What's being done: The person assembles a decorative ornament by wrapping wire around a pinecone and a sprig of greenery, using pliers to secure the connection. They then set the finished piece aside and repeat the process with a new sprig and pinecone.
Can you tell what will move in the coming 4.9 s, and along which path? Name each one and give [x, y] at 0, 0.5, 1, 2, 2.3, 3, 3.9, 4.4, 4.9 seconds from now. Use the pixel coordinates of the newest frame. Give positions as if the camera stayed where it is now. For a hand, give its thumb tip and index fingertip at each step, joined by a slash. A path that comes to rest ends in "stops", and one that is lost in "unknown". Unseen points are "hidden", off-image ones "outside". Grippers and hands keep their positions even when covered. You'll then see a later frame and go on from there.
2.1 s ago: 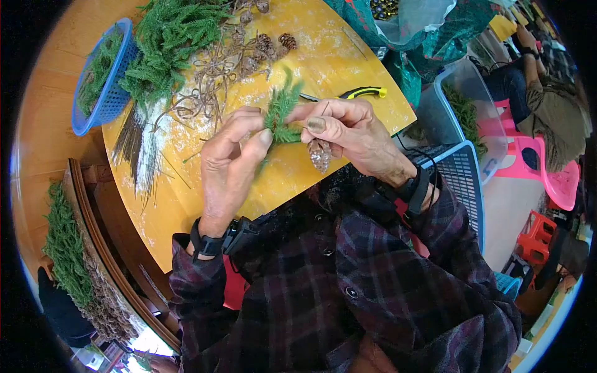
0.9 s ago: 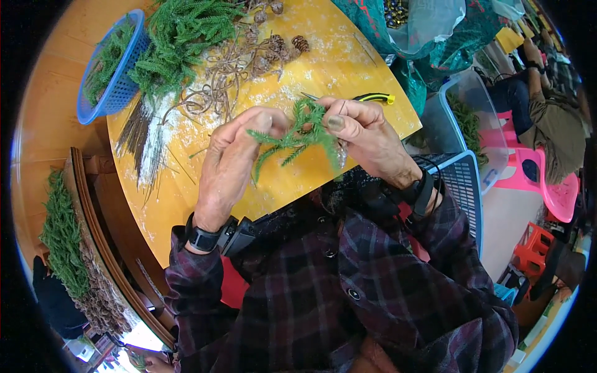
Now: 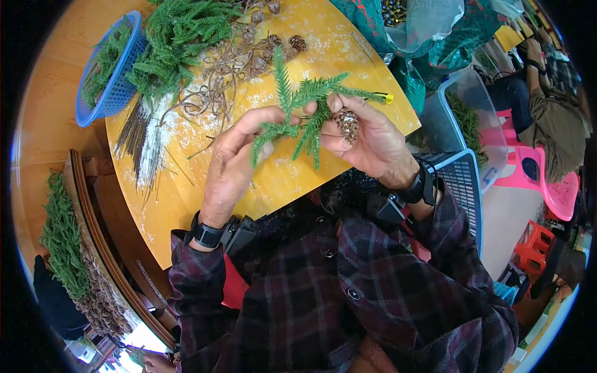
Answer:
green pine sprig: [298, 114] [263, 103] [281, 139] [291, 135] [298, 135] [298, 128] [296, 124] [295, 127] [290, 136]
frosted pinecone with wire: [347, 125] [352, 110] [325, 146] [332, 141] [340, 137] [341, 132] [338, 133] [338, 140] [339, 142]
left hand: [269, 137]/[280, 115] [250, 116]/[264, 116] [272, 129]/[290, 136] [265, 128]/[279, 105] [278, 135]/[286, 109] [279, 126]/[296, 119] [284, 130]/[294, 119] [276, 134]/[281, 122] [274, 141]/[280, 130]
right hand: [345, 94]/[334, 107] [362, 84]/[345, 93] [323, 116]/[317, 135] [331, 108]/[325, 126] [341, 102]/[334, 120] [342, 98]/[337, 117] [341, 99]/[332, 114] [342, 105]/[333, 125] [342, 107]/[335, 126]

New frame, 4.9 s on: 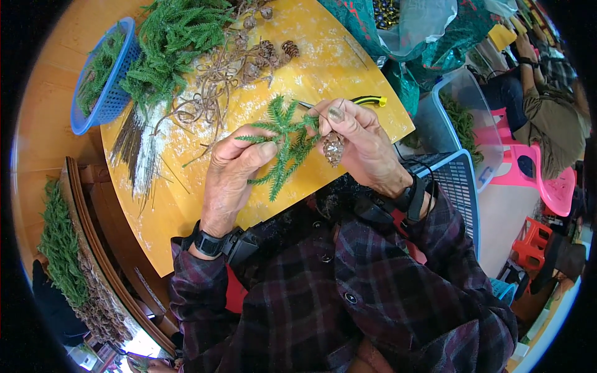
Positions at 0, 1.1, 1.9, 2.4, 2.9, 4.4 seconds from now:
green pine sprig: [284, 143] [285, 141] [290, 133] [303, 129] [292, 139] [290, 119]
frosted pinecone with wire: [333, 148] [332, 147] [335, 138] [340, 132] [332, 143] [336, 126]
left hand: [268, 149]/[273, 137] [272, 141]/[279, 130] [271, 141]/[284, 124] [268, 140]/[285, 126] [275, 125]/[287, 115] [242, 105]/[280, 101]
right hand: [335, 113]/[328, 132] [333, 113]/[328, 130] [337, 105]/[330, 121] [340, 97]/[331, 112] [330, 109]/[319, 125] [337, 92]/[326, 105]

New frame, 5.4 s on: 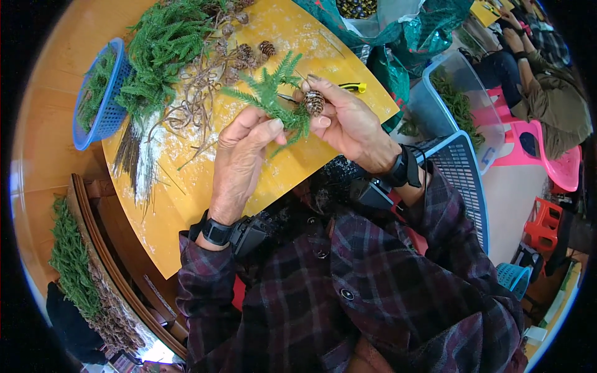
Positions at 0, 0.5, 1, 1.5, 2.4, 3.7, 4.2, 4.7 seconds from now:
green pine sprig: [276, 101] [261, 117] [272, 117] [268, 126] [277, 129] [269, 113] [278, 113] [271, 140]
frosted pinecone with wire: [313, 103] [305, 132] [308, 137] [306, 143] [311, 140] [289, 149] [293, 145] [296, 158]
left hand: [274, 126]/[281, 115] [208, 106]/[215, 84] [264, 136]/[264, 110] [245, 129]/[258, 118] [254, 129]/[270, 124] [259, 122]/[260, 115] [266, 128]/[266, 117] [272, 145]/[283, 139]
right hand: [317, 77]/[303, 83] [304, 101]/[295, 111] [304, 103]/[294, 115] [300, 109]/[298, 127] [303, 106]/[302, 125] [286, 131]/[287, 132] [295, 129]/[292, 122] [289, 141]/[283, 127]

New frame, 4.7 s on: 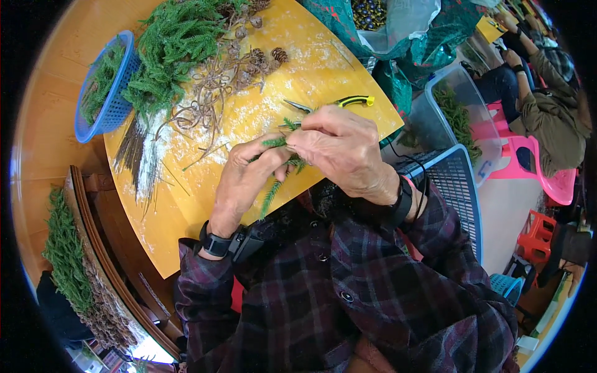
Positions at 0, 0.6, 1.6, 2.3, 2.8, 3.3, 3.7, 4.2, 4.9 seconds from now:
green pine sprig: [280, 146] [282, 166] [278, 156] [271, 162] [278, 162] [272, 158] stops
frosted pinecone with wire: [305, 166] [307, 181] [293, 167] [287, 186] [289, 180] [289, 177] [285, 176] [287, 182] [286, 185]
left hand: [281, 151]/[292, 145] [283, 173]/[294, 161] [288, 161]/[293, 157] [281, 168]/[286, 169] [283, 168]/[288, 163] [281, 166]/[286, 163] [278, 165]/[283, 161] [281, 166]/[285, 167] [282, 167]/[289, 165]
right hand: [299, 148]/[296, 135] [302, 168]/[300, 150] [289, 144]/[296, 139] [296, 164]/[295, 158] [300, 153]/[296, 146] [292, 160]/[291, 153] [287, 157]/[287, 152] [291, 164]/[290, 156] [292, 165]/[287, 157]

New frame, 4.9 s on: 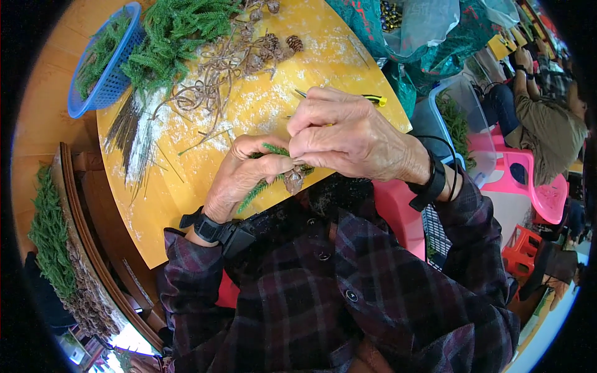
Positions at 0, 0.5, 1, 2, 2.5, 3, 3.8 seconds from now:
green pine sprig: [278, 153] [276, 149] [284, 152] [292, 158] [289, 151] [276, 148] [277, 146]
frosted pinecone with wire: [293, 180] [296, 169] [300, 174] [305, 185] [301, 175] [301, 155] [303, 157]
left hand: [289, 161]/[296, 159] [290, 154]/[296, 152] [289, 158]/[294, 158] [293, 163]/[294, 167] [291, 157]/[293, 154] [295, 152]/[297, 143] [294, 152]/[296, 143]
right hand: [303, 159]/[299, 150] [302, 151]/[297, 139] [310, 146]/[300, 138] [313, 154]/[295, 145] [311, 141]/[303, 129] [300, 137]/[310, 137] [295, 129]/[303, 137]

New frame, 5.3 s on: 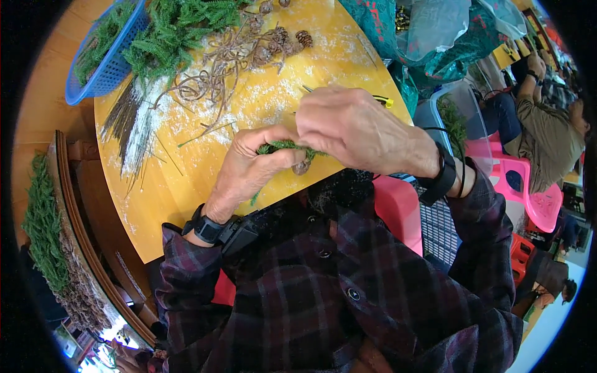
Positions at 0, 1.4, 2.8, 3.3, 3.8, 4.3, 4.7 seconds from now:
green pine sprig: [284, 146] [294, 153] [274, 115] [272, 116] [279, 123] stops
frosted pinecone with wire: [301, 165] [303, 169] [279, 138] [274, 138] [283, 146] stops
yellow and black needle-nose pliers: [381, 102] [381, 102] [346, 119] [357, 135] [345, 124] [337, 148] [336, 149]
left hand: [299, 154]/[301, 152] [304, 163]/[304, 159] [267, 123]/[269, 114] [265, 122]/[268, 116] [276, 129]/[277, 124] [275, 134]/[277, 127] [282, 138]/[284, 132]
right hand: [310, 145]/[315, 136] [304, 140]/[319, 134] [362, 159]/[348, 103] [363, 151]/[369, 122] [361, 135]/[360, 114] [351, 171]/[347, 145] [348, 176]/[346, 153]

